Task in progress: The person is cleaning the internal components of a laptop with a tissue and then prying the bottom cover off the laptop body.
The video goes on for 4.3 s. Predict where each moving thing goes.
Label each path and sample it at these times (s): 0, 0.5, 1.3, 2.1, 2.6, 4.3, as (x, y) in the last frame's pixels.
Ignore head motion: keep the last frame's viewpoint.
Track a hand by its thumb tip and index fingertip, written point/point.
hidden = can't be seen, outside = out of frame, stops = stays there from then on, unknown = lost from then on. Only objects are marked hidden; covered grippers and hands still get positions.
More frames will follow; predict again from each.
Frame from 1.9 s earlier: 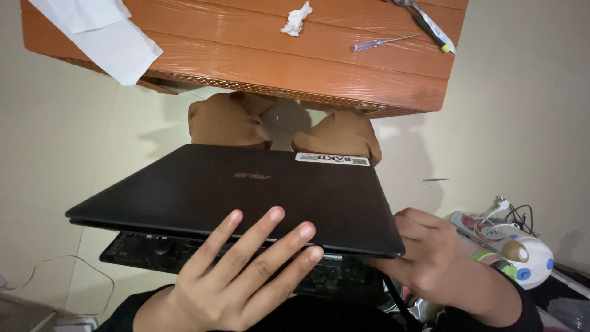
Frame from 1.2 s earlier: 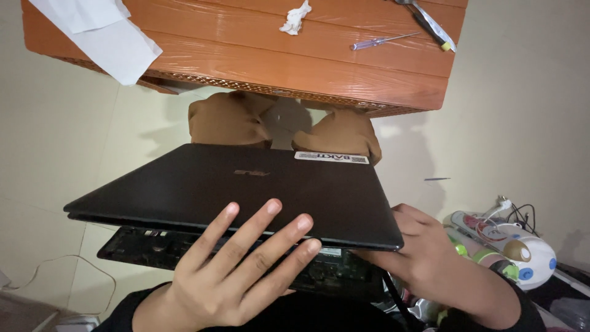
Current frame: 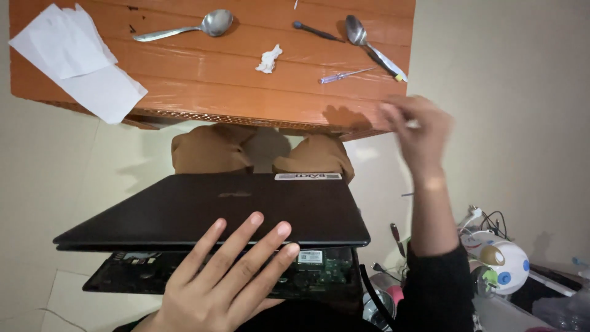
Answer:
black ASUS laptop: (229, 221) (227, 218) (231, 216) (241, 200) (236, 200) (230, 220)
small screwdriver with clear purple handle: (342, 77) (344, 84) (338, 89) (334, 79) stops
small screwdriver with clear purple handle: hidden hidden outside outside outside (408, 291)
left hand: (288, 292)/(292, 245) (285, 286)/(291, 242) (287, 284)/(291, 240) (290, 227)/(299, 213) (293, 231)/(301, 208) (287, 266)/(299, 245)
right hand: (389, 107)/(393, 102) (339, 94)/(332, 81) (329, 94)/(324, 81) outside outside (405, 286)/(413, 289)

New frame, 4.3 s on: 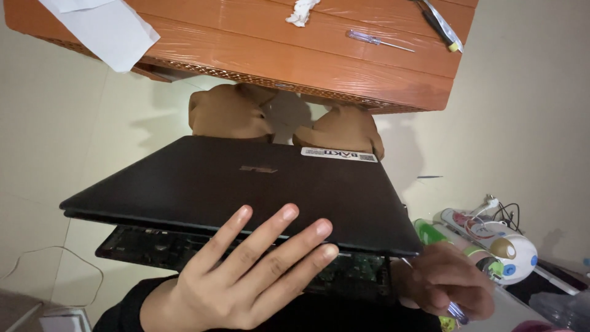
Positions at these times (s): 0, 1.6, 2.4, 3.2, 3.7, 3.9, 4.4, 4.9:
small screwdriver with clear purple handle: (440, 295) (458, 274) (455, 277) (454, 274) (456, 279) (453, 279) (446, 279) (445, 277)
left hand: (313, 259)/(331, 239) (318, 260)/(334, 246) (320, 261)/(338, 245) stops
right hand: (438, 290)/(443, 292) (479, 259)/(483, 244) (498, 263)/(496, 246) (489, 251)/(490, 244) (485, 269)/(486, 251) (488, 263)/(495, 253) (477, 260)/(479, 255) (461, 255)/(479, 250)

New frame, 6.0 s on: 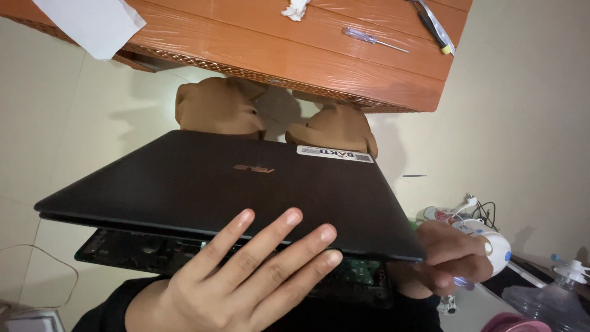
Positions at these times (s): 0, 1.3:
right hand: (467, 258)/(475, 246) (462, 286)/(457, 275)

